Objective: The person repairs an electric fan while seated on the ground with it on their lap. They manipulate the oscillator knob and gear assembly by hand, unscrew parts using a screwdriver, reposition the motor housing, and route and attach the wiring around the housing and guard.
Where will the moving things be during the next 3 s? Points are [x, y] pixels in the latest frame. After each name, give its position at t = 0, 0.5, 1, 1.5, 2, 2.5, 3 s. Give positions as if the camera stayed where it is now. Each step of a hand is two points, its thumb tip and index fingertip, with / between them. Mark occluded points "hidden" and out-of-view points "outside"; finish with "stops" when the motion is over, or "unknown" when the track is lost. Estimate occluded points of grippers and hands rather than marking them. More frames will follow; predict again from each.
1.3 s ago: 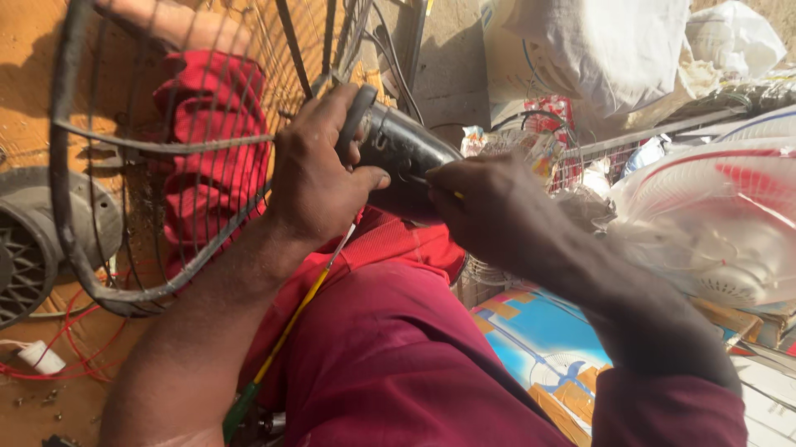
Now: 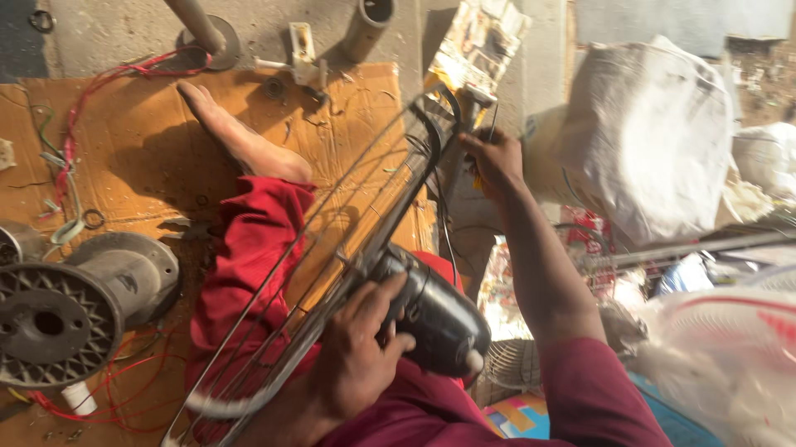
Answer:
black electric fan with wire guard: [388, 283] [344, 275] [342, 270] [333, 244] [356, 244] [364, 241] [368, 248]
thin metal pin: hidden [343, 98] [374, 140] [413, 195] [465, 267] [432, 229] [418, 211]
left hand: [406, 340]/[402, 275] [368, 358]/[342, 298] [366, 353]/[342, 296] [364, 326]/[334, 254] [390, 304]/[369, 235] [395, 291]/[377, 228] [402, 291]/[381, 226]
right hand: [455, 124]/[462, 126] [329, 105]/[323, 100] [308, 80]/[300, 85] [446, 103]/[447, 97] [487, 271]/[471, 254] [415, 270]/[403, 253] [418, 267]/[412, 249]

